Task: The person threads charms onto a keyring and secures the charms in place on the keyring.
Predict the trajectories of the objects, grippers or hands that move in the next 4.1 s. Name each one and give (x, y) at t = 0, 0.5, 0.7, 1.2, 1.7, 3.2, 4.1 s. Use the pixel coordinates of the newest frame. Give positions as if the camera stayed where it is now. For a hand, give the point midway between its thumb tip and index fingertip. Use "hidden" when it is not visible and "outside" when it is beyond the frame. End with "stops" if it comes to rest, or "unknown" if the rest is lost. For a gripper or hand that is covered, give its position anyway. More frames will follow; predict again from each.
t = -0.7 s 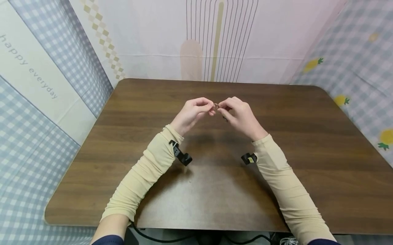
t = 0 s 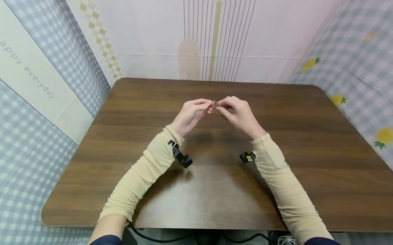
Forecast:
metal keyring: (214, 104) (212, 109) (211, 107) (212, 109) (212, 108) (210, 116) (203, 145)
blue charm with short chain: (223, 116) hidden hidden hidden hidden (226, 115) (217, 142)
left hand: (213, 104) (213, 106) (211, 104) (213, 109) (213, 106) (209, 117) (199, 145)
right hand: (219, 109) (217, 112) (216, 113) (216, 112) (217, 114) (221, 119) (217, 139)

